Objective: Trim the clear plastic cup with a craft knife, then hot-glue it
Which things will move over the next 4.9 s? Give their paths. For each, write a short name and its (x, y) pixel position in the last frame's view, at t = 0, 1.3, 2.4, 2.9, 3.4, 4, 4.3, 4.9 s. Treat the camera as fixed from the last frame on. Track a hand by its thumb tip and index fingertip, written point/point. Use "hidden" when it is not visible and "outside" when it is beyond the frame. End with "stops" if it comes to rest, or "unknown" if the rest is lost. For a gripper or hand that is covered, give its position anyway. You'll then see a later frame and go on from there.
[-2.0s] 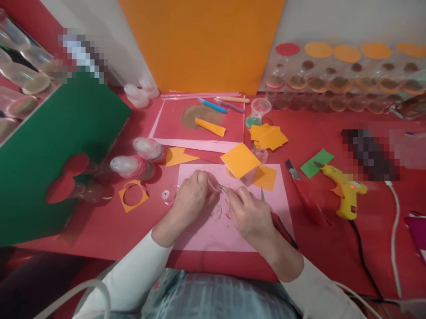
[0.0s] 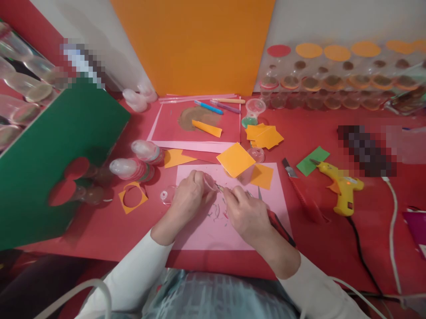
clear plastic cup: (209, 183) (217, 196) (221, 203) (221, 204) (220, 202) (221, 202) (218, 199) (216, 199)
craft knife with wooden handle: (223, 191) (237, 197) (238, 197) (238, 198) (238, 196) (238, 197) (240, 195) (233, 198)
left hand: (210, 189)/(207, 184) (223, 203)/(222, 185) (230, 209)/(228, 197) (227, 208)/(227, 200) (229, 208)/(226, 197) (229, 208)/(225, 196) (230, 207)/(223, 192) (225, 204)/(218, 190)
right hand: (229, 196)/(224, 189) (223, 203)/(231, 207) (232, 204)/(239, 210) (231, 204)/(238, 210) (232, 204)/(237, 209) (234, 203)/(239, 209) (234, 201)/(242, 210) (228, 204)/(233, 209)

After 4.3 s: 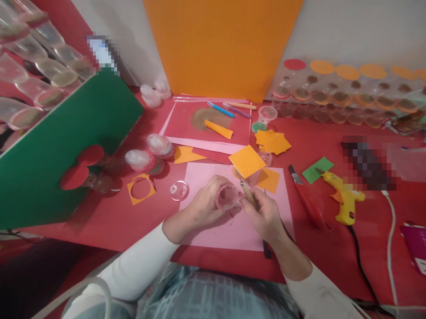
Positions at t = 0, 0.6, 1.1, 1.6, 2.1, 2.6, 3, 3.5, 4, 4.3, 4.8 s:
clear plastic cup: (228, 197) (226, 197) (230, 202) (231, 201) (229, 199) (230, 199) (230, 199) (228, 198) (232, 201) (230, 199) (219, 189)
left hand: (240, 205)/(233, 190) (234, 202)/(228, 188) (237, 203)/(234, 199) (235, 204)/(231, 208) (236, 203)/(230, 201) (236, 203)/(231, 197) (236, 205)/(232, 195) (236, 202)/(229, 190) (236, 204)/(233, 200) (237, 206)/(232, 193) (228, 194)/(223, 181)
right hand: (242, 200)/(250, 209) (237, 202)/(241, 208) (240, 203)/(247, 210) (240, 202)/(245, 209) (240, 203)/(242, 208) (240, 203)/(245, 209) (241, 202)/(247, 210) (239, 202)/(239, 204) (240, 202)/(244, 207) stops

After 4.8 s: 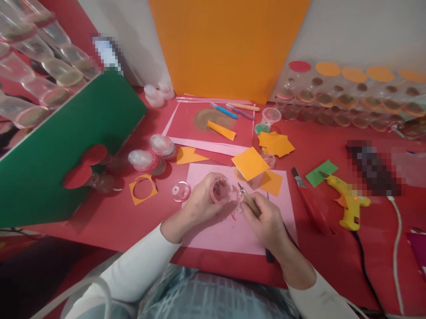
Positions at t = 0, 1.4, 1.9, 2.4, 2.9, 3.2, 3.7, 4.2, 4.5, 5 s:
clear plastic cup: (221, 191) (218, 182) (219, 183) (221, 185) (221, 184) (221, 181) (222, 183) (222, 181) stops
craft knife with wooden handle: (250, 202) (236, 194) (236, 193) (238, 192) (240, 194) (239, 194) (238, 194) (236, 192) stops
left hand: (231, 196)/(226, 183) (224, 189)/(217, 179) (225, 190)/(218, 181) (223, 191)/(217, 179) (222, 191)/(219, 177) (220, 188)/(218, 175) (220, 189)/(218, 179) (221, 186)/(219, 180) (221, 184)/(218, 179) (217, 184)/(212, 177)
right hand: (244, 202)/(246, 210) (242, 199)/(232, 189) (241, 199)/(232, 187) (243, 198)/(235, 187) (245, 198)/(236, 189) (244, 198)/(235, 189) (244, 198)/(235, 190) (241, 198)/(233, 189) (240, 198)/(232, 190) (243, 199)/(236, 191)

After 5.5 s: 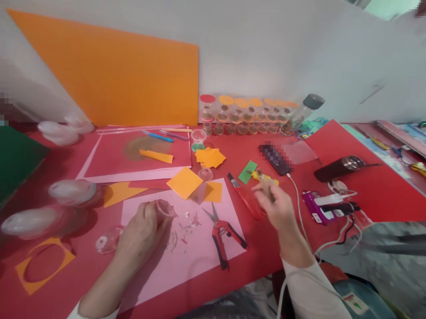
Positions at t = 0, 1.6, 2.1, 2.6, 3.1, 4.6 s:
craft knife with wooden handle: (266, 188) (255, 184) (187, 219) stops
left hand: (164, 215)/(159, 208) (165, 221)/(161, 211) (164, 222)/(161, 210) (165, 219)/(162, 211) (164, 219)/(162, 214) (168, 223)/(162, 211)
right hand: (255, 190)/(253, 191) (243, 201)/(237, 193) (196, 221)/(185, 218) (194, 221)/(181, 216) stops

